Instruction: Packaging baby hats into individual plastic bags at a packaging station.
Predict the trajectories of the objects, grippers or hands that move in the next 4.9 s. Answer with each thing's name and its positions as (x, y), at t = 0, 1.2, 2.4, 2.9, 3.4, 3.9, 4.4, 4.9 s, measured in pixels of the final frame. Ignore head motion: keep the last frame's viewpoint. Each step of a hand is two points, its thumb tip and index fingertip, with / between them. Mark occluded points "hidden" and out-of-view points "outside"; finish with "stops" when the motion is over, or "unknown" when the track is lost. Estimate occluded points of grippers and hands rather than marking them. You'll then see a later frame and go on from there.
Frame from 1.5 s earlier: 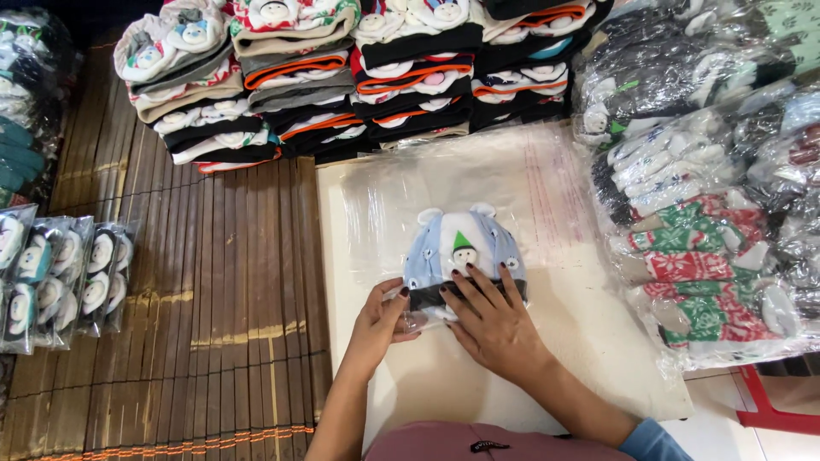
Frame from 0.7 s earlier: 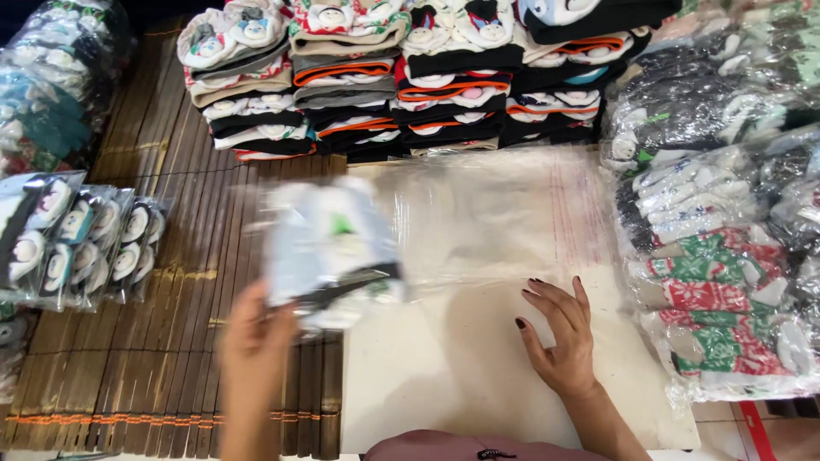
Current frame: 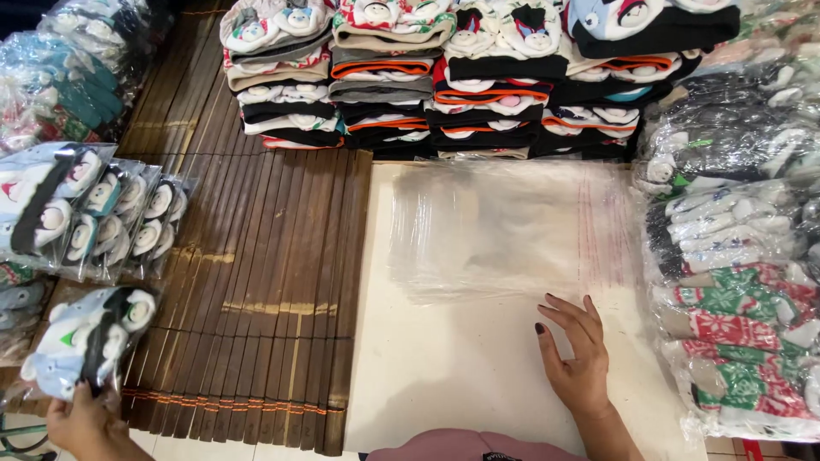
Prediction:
bagged light blue baby hat set: (85, 339) (100, 328) stops
clear plastic bag: hidden (377, 141) (526, 266) (562, 275) (521, 281) (522, 287) (518, 292) (508, 299)
left hand: (75, 384)/(67, 384) (329, 219)/(283, 173) (529, 276)/(517, 283) (535, 299)/(529, 302) (484, 300)/(495, 269) (487, 308)/(486, 269) (493, 312)/(497, 270) (396, 222)/(414, 184)
right hand: (539, 331)/(540, 313) (515, 299)/(518, 276) (534, 306)/(573, 249) (581, 286)/(578, 269) (559, 295)/(544, 279) (620, 301)/(586, 278) (497, 269)/(513, 232) (493, 268)/(509, 233)

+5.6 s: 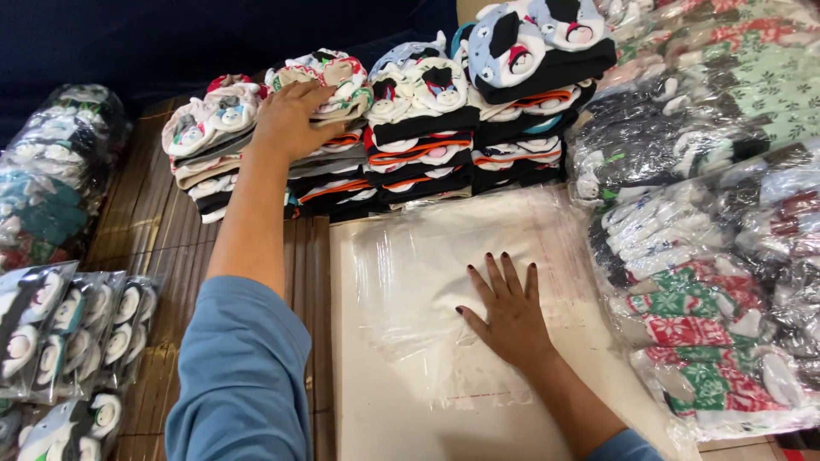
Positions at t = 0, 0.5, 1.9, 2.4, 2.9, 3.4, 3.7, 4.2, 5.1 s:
red and green baby hat with ears: (325, 102) (272, 47) (453, 307) (446, 318) (430, 313) (427, 314) (429, 317) (436, 320) (436, 320)
red and green snowman bootie: (341, 73) hidden (473, 268) (473, 280) (465, 266) (464, 268) (473, 275) (474, 274) (539, 259)
red and green snowman bootie: (295, 74) hidden (430, 284) (426, 287) (422, 276) (424, 277) (431, 283) (432, 282) (426, 289)
left hand: (338, 128)/(331, 89) (254, 51)/(264, 43) (458, 324)/(438, 283) (468, 335)/(439, 286) (454, 318)/(418, 278) (454, 318)/(411, 276) (452, 324)/(414, 276) (444, 324)/(439, 288) (458, 324)/(444, 295)
right hand: (461, 312)/(473, 268) (461, 311)/(474, 268) (477, 330)/(481, 281) (483, 340)/(486, 284) (474, 309)/(475, 281) (461, 304)/(461, 304) (466, 321)/(466, 321) (471, 325)/(472, 324) (564, 265)/(565, 271)

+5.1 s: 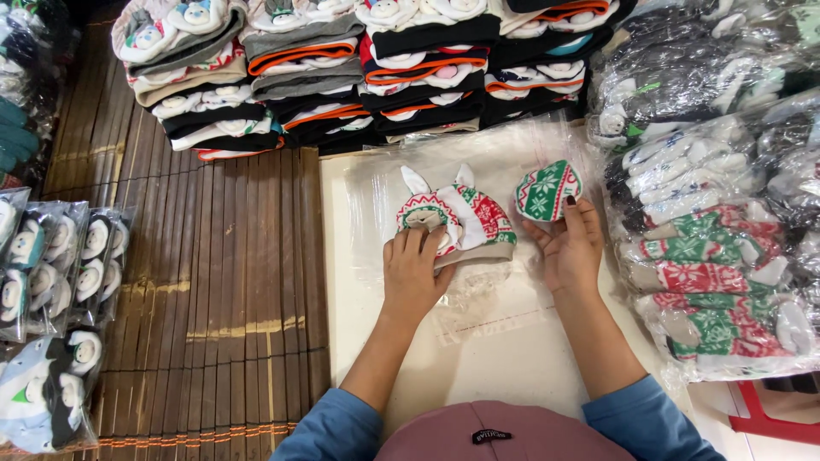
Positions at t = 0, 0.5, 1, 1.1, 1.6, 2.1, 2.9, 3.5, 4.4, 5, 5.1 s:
red and green baby hat with ears: (466, 225) (466, 225) (466, 225) (466, 225) (466, 225) (466, 225) (466, 225) (466, 225) (459, 219) (447, 230) (448, 237)
red and green snowman bootie: (548, 191) (471, 211) (467, 213) (466, 214) (476, 213) (476, 225) (483, 232) (506, 220) (439, 253) (433, 266) (432, 268)
left hand: (458, 260)/(445, 230) (456, 264)/(444, 229) (444, 257)/(441, 227) (448, 239)/(442, 228) (442, 227)/(439, 217) (460, 241)/(443, 224) (472, 245)/(442, 202) (450, 275)/(446, 231) (416, 241)/(432, 214) (423, 241)/(444, 220) (424, 248)/(446, 230)
right hand: (573, 198)/(573, 205) (478, 250)/(477, 231) (490, 228)/(493, 210) (487, 232)/(491, 216) (517, 222)/(508, 202) (503, 225)/(501, 223) (501, 224)/(516, 213) (529, 219)/(529, 209) (443, 264)/(434, 253) (437, 278)/(428, 254) (442, 280)/(432, 259)

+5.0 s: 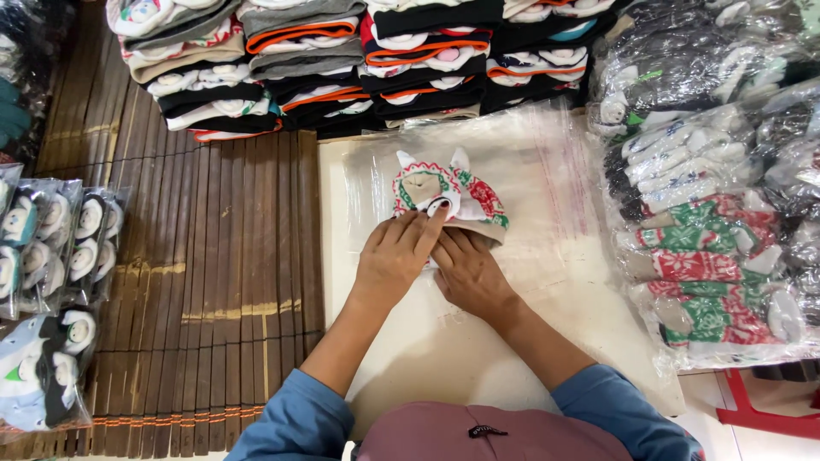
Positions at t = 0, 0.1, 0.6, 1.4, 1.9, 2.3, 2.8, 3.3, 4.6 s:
red and green baby hat with ears: (461, 204) (463, 211) (457, 216) (459, 215) (446, 224) (470, 202) (476, 202) (485, 204) (474, 206)
red and green snowman bootie: (438, 247) (437, 249) (433, 259) (462, 261) stops
red and green snowman bootie: (424, 192) (429, 200) (430, 208) (430, 208) (490, 184) (578, 189) (491, 234) hidden (502, 242)
left hand: (424, 225)/(446, 205) (425, 232)/(448, 214) (417, 254)/(421, 213) (429, 262)/(433, 222) (435, 258)/(432, 203) (476, 222)/(463, 212) (468, 216)/(462, 208) (478, 226)/(481, 220) (454, 256)/(467, 217)
right hand: (436, 264)/(427, 240) (440, 267)/(431, 245) (449, 275)/(434, 253) (451, 263)/(451, 246) (520, 194)/(528, 187) (569, 204)/(587, 209) (480, 258)/(483, 254) (480, 260)/(481, 241) (518, 232)/(528, 232)

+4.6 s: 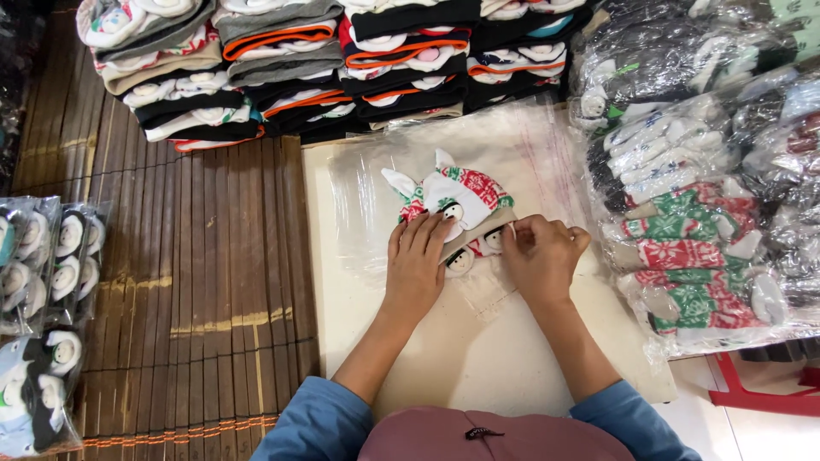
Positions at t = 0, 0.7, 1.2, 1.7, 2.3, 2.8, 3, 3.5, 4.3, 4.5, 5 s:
red and green snowman bootie: (491, 241) (490, 244) (492, 257) (492, 258) (497, 251) (495, 257) (494, 254) (483, 258) (476, 266) stops
left hand: (444, 257)/(455, 218) (449, 250)/(458, 242) (438, 253)/(440, 229) (457, 258)/(462, 231) (480, 251)/(499, 229) (477, 253)/(494, 230) (438, 262)/(447, 228) (431, 255)/(440, 233) (426, 262)/(440, 249) (421, 267)/(437, 250) (423, 265)/(433, 247)
right hand: (506, 230)/(516, 230) (506, 239)/(518, 215) (514, 246)/(519, 246) (501, 267)/(511, 246) (508, 262)/(507, 262) (509, 265)/(510, 263) (493, 274)/(493, 264) (468, 258)/(470, 261) (485, 260)/(477, 254) (487, 260)/(475, 253) (469, 273)/(466, 270)

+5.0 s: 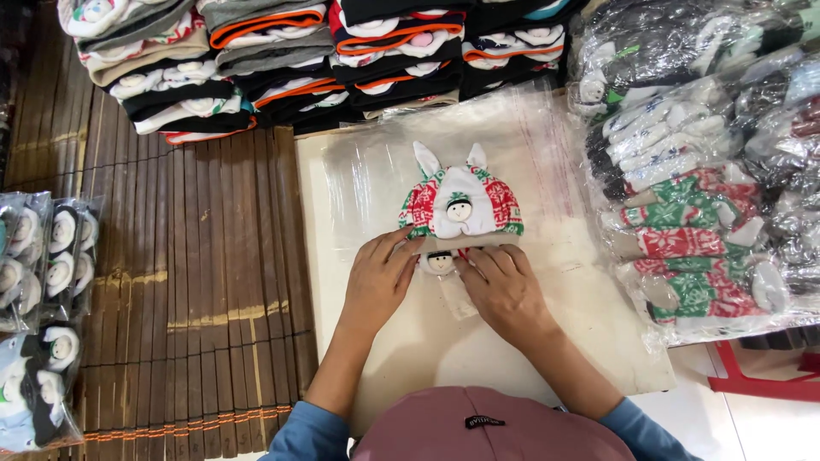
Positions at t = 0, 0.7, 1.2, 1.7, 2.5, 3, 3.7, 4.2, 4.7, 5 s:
red and green snowman bootie: (466, 256) (468, 258) (475, 255) (493, 255) stops
left hand: (415, 257)/(425, 238) (417, 255)/(427, 239) (418, 263)/(433, 240) (450, 271)/(468, 240) (460, 263)/(478, 232) (418, 259)/(426, 221) (421, 264)/(416, 250) (416, 262)/(415, 252) (413, 260)/(416, 251) (429, 261)/(435, 244)
right hand: (462, 264)/(458, 262) (457, 268)/(455, 268) (480, 267)/(470, 255) (526, 258)/(529, 253) (506, 273)/(510, 264) (517, 257)/(528, 246) (455, 275)/(454, 263) (447, 273)/(454, 262) (462, 268)/(461, 266) (485, 270)/(490, 262)

